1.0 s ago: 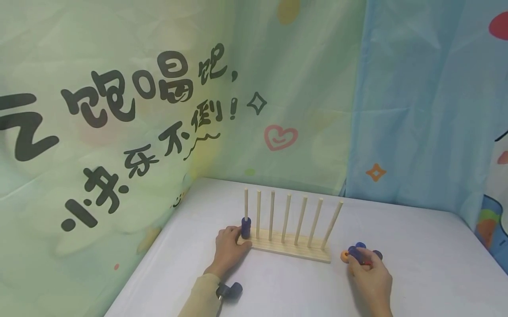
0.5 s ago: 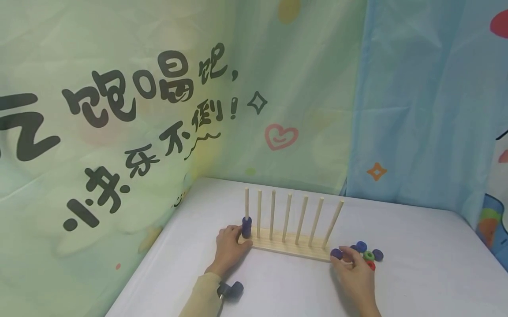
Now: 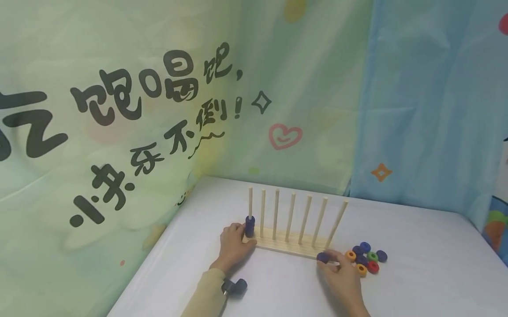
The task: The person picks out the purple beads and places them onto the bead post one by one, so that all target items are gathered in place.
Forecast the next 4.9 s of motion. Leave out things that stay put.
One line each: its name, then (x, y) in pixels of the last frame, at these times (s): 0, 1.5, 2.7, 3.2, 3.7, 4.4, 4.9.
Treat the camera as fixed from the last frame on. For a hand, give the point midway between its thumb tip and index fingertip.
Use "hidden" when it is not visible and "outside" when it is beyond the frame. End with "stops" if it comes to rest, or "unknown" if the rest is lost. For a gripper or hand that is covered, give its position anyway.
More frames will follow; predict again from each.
purple bead: (322, 257) (291, 252) (262, 211) (259, 196) (255, 188) (250, 189) (250, 215)
right hand: (326, 254) (294, 249) (267, 209) (264, 194) (260, 186) stops

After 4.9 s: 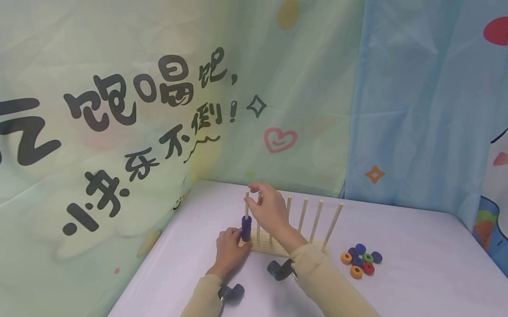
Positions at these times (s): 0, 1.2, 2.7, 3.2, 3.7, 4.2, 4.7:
right hand: (254, 191) (272, 227) (315, 246) (333, 248) (352, 249) (359, 251) (369, 258)

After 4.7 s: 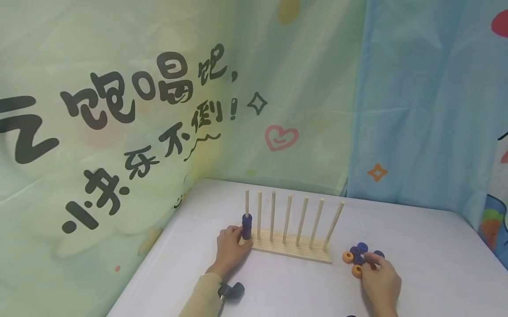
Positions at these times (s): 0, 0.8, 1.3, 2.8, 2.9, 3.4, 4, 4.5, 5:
purple bead: (359, 260) (358, 259) (356, 259) (333, 254) (329, 256) (315, 259) (301, 264) (289, 264) (274, 262)
right hand: (371, 258) (363, 257) (361, 257) (334, 251) (331, 252) (317, 256) (304, 260) (293, 259) (279, 258)

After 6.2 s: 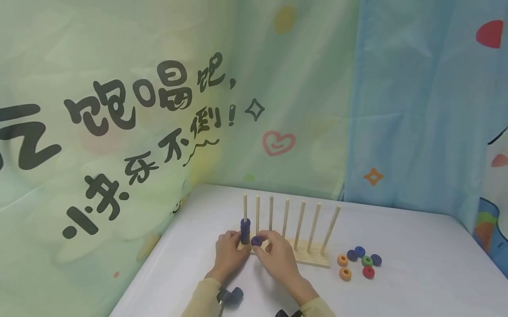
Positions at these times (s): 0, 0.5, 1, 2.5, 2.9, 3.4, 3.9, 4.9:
purple bead: (256, 241) (249, 227) (248, 213) (246, 194) (246, 196) (245, 217) stops
right hand: (261, 238) (254, 225) (253, 212) (250, 192) (249, 194) (253, 198) (259, 221) (295, 243)

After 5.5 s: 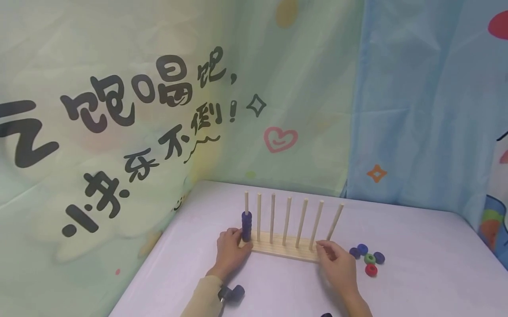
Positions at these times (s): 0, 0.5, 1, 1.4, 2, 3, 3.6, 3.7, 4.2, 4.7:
purple bead: (379, 258) (379, 258) (379, 258) (379, 258) (379, 258) (374, 255) (376, 255) (378, 254) (379, 250) (358, 249)
right hand: (323, 242) (345, 242) (376, 241) (390, 247) (392, 252) (382, 253) (382, 252) (384, 251) (386, 246) (362, 246)

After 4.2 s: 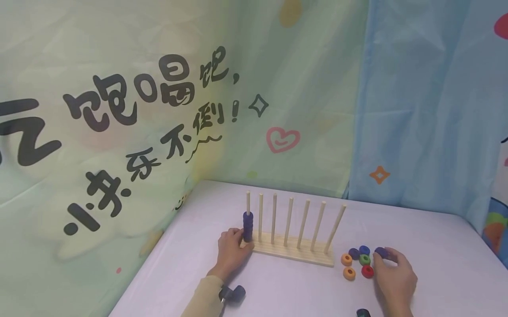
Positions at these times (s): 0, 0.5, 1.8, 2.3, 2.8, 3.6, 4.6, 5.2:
purple bead: (381, 253) (360, 251) (317, 257) (301, 263) (288, 265) (276, 258) (258, 228) (255, 214)
right hand: (388, 249) (364, 248) (319, 254) (303, 260) (291, 262) (280, 255) (263, 225) (260, 213)

